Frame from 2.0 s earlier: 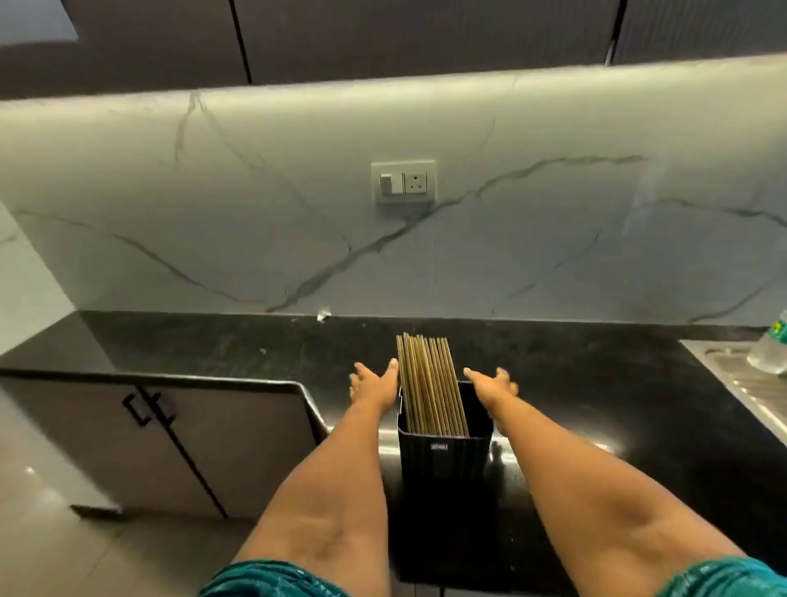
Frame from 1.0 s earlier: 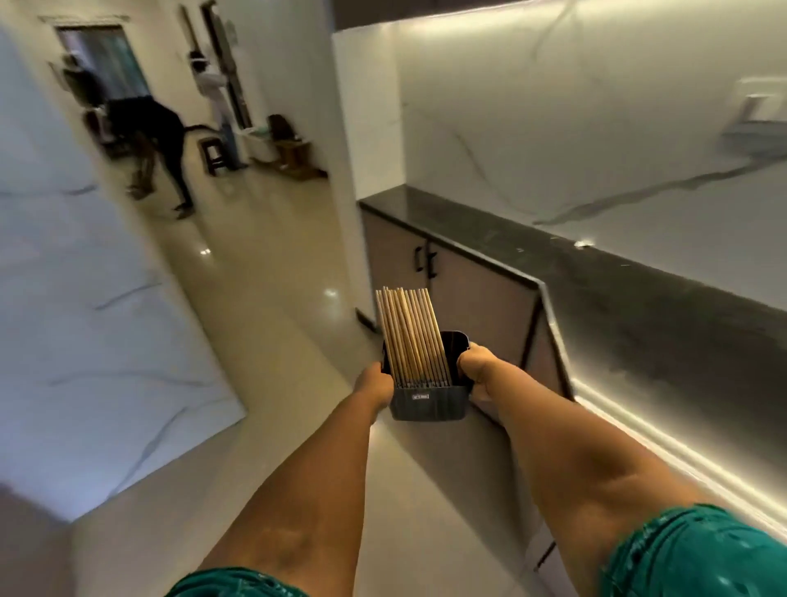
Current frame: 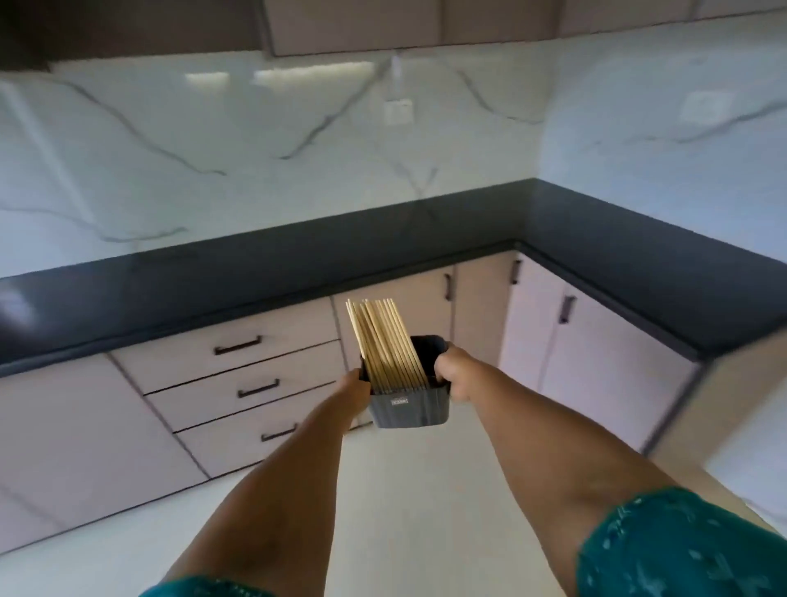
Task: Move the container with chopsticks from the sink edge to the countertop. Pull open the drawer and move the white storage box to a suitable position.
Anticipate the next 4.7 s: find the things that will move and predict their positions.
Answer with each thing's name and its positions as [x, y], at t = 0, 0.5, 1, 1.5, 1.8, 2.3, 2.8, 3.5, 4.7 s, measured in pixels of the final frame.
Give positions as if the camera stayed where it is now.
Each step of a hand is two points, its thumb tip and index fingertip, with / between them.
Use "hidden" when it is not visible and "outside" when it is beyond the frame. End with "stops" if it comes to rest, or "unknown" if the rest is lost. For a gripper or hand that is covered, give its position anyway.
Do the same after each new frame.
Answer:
dark ribbed plastic container: [407, 390] [299, 371] [221, 308] [223, 286] [228, 280] [221, 271] stops
beige drawer with black handle: [234, 343] [234, 343] [234, 343] [234, 343] [234, 343] [234, 343] [244, 347] [254, 365] [252, 420]
left hand: [365, 382]/[373, 384] [258, 369]/[263, 371] [182, 297]/[190, 303] [184, 269]/[193, 274] [189, 261]/[197, 263] [176, 272]/[181, 285] [221, 360]/[227, 340] [217, 382]/[231, 368] [209, 517]/[220, 495]
right hand: [442, 373]/[432, 355] [326, 351]/[318, 331] [233, 289]/[240, 281] [240, 255]/[244, 264] [246, 254]/[250, 262] [228, 260]/[238, 254] [246, 347]/[246, 335] [258, 361]/[254, 363] [252, 498]/[247, 485]

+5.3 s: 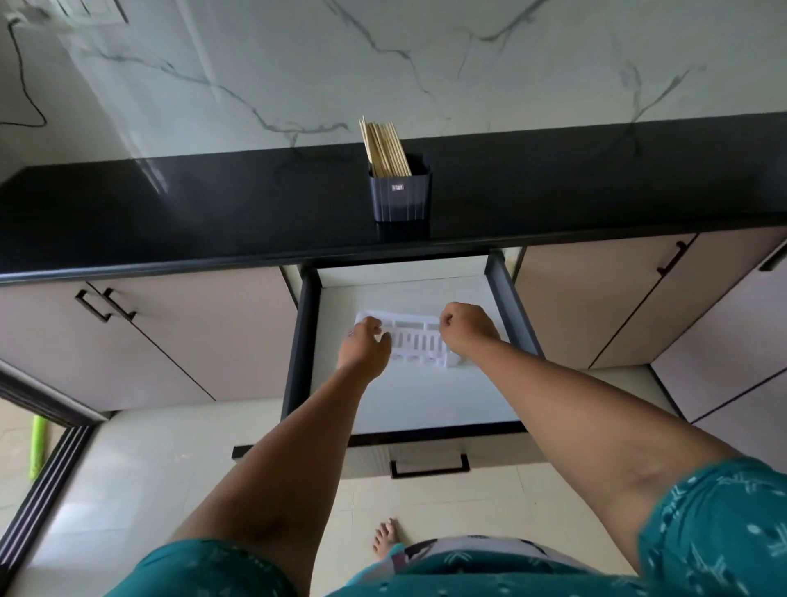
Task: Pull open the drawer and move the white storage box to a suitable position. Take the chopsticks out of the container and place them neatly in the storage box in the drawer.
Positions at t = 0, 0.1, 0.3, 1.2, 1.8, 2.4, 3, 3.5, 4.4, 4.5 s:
bunch of wooden chopsticks: hidden hidden hidden hidden [393, 141] [397, 155] [407, 108] [399, 253] [406, 340] [406, 348]
left hand: [382, 333]/[375, 325] [360, 335]/[351, 327] [351, 339]/[334, 334] [360, 331]/[340, 329] [386, 162]/[378, 154] [376, 148]/[375, 157] [387, 124]/[380, 137] [388, 248]/[400, 255] [359, 343]/[357, 351] [357, 347]/[358, 353]
right hand: [451, 320]/[448, 321] [454, 320]/[457, 312] [460, 333]/[472, 326] [459, 322]/[476, 297] [409, 152]/[407, 147] [403, 165]/[413, 166] [403, 106]/[407, 114] [398, 255]/[391, 250] [432, 339]/[424, 331] [432, 340]/[423, 332]

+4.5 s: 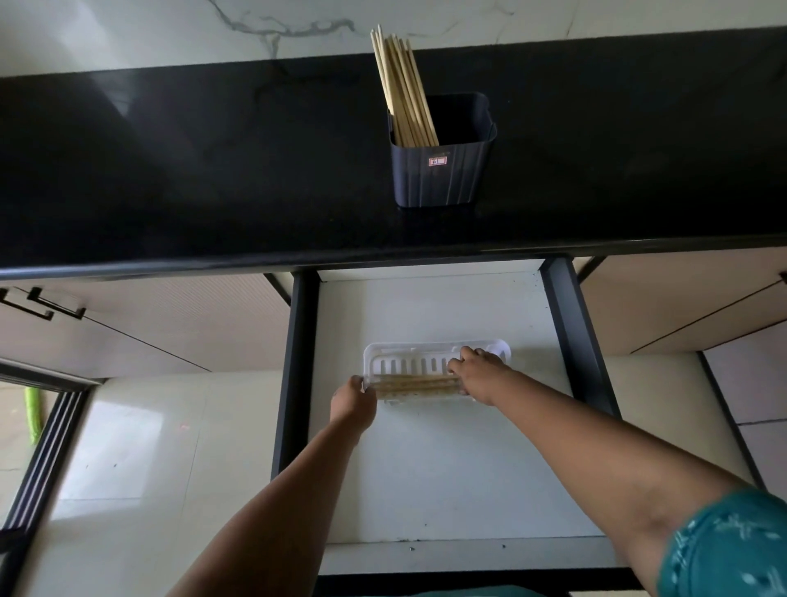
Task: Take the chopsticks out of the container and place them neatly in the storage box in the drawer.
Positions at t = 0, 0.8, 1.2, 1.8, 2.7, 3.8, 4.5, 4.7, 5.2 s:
bunch of wooden chopsticks: hidden hidden hidden hidden [417, 96] [438, 15] [432, 261] [397, 291] [418, 337]
left hand: [366, 386]/[368, 387] [422, 406]/[410, 368] [425, 399]/[408, 372] [424, 214]/[424, 214] [381, 114]/[383, 103] [396, 70]/[381, 59] [416, 249]/[434, 253] [386, 276]/[403, 273] [420, 329]/[434, 320]
right hand: [466, 378]/[453, 360] [444, 380]/[441, 381] [460, 365]/[467, 368] [432, 217]/[434, 215] [416, 128]/[431, 132] [434, 28]/[443, 33] [437, 288]/[435, 243] [473, 311]/[500, 260] [493, 338]/[504, 307]

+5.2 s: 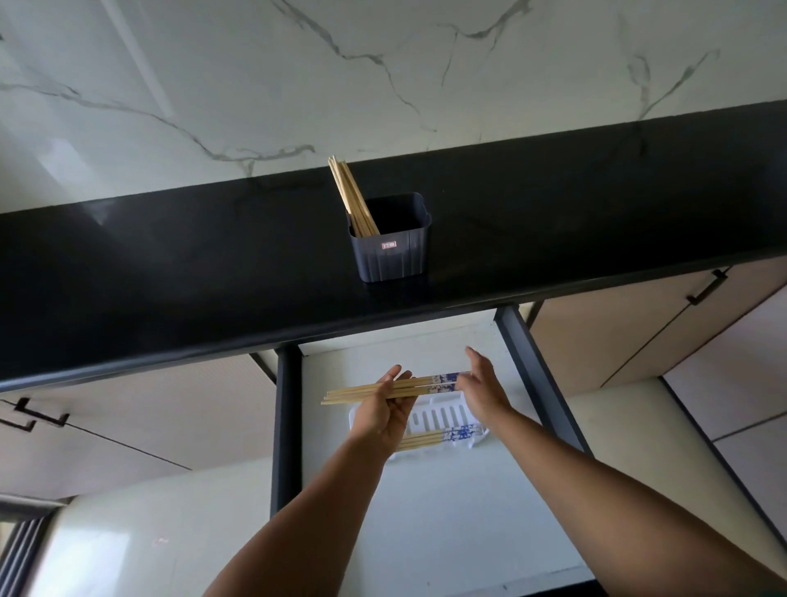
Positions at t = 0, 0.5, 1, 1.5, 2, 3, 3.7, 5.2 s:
bunch of wooden chopsticks: [393, 389] [425, 403] [415, 416] stops
bunch of wooden chopsticks: hidden hidden hidden hidden hidden [354, 194] [355, 190] [379, 354]
left hand: [395, 381]/[405, 372] [346, 395]/[358, 389] [355, 432]/[350, 434] [352, 431]/[358, 433] [365, 397]/[344, 383] [331, 210]/[325, 189] [335, 216]/[325, 195] [353, 346]/[362, 337]
right hand: [458, 380]/[463, 352] [463, 407]/[445, 400] [443, 415]/[423, 403] [442, 417]/[415, 409] [426, 392]/[419, 388] [378, 207]/[380, 210] [355, 213]/[364, 212] [473, 366]/[463, 353]

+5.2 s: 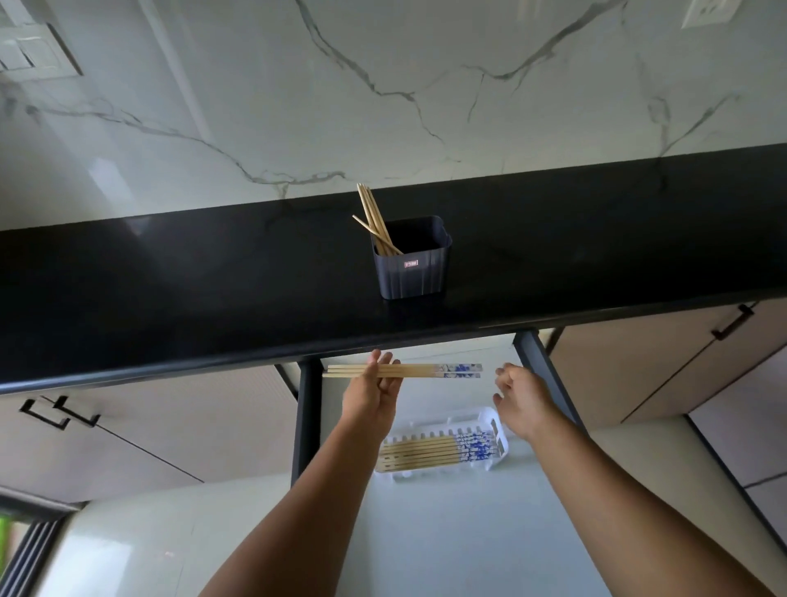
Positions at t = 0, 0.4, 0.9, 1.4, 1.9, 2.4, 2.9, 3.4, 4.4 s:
bunch of wooden chopsticks: [403, 370] [409, 400] [441, 423] [437, 425] [431, 425] [431, 421] [427, 425] stops
left hand: [377, 362]/[386, 355] [406, 393]/[415, 385] [365, 418]/[372, 412] [374, 446]/[378, 447] [371, 451]/[378, 446] [369, 454]/[376, 445] [371, 452]/[376, 446] [373, 448]/[373, 442] [373, 446]/[370, 439]
right hand: [494, 389]/[484, 375] [477, 399]/[472, 371] [486, 435]/[468, 425] [469, 436]/[455, 420] [468, 431]/[452, 412] [469, 427]/[452, 420] [451, 427]/[449, 432] [446, 423]/[452, 420] [422, 441]/[427, 427]

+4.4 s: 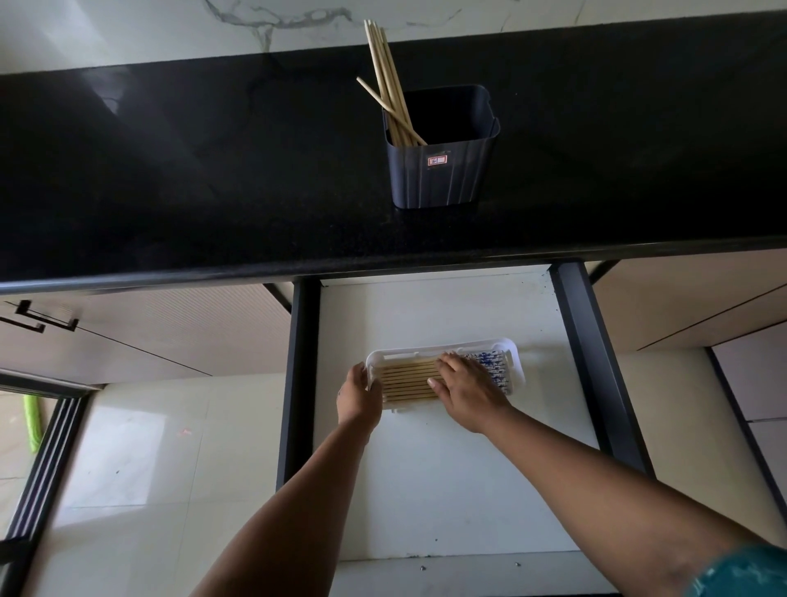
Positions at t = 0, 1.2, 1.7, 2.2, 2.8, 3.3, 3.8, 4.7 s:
bunch of wooden chopsticks: hidden [392, 75] [392, 88] [405, 86] [411, 42] [462, 244] [429, 340] [465, 367]
left hand: [375, 380]/[372, 370] [374, 80]/[376, 89] [368, 85]/[376, 102] [357, 86]/[374, 102] [351, 80]/[365, 98] [446, 232]/[452, 245] [402, 326]/[419, 322] [339, 362]/[348, 354]
right hand: [431, 380]/[438, 362] [407, 103]/[418, 104] [408, 128]/[412, 126] [407, 118]/[420, 101] [403, 63]/[414, 66] [447, 266]/[445, 253] [521, 324]/[521, 324] [495, 375]/[475, 356]

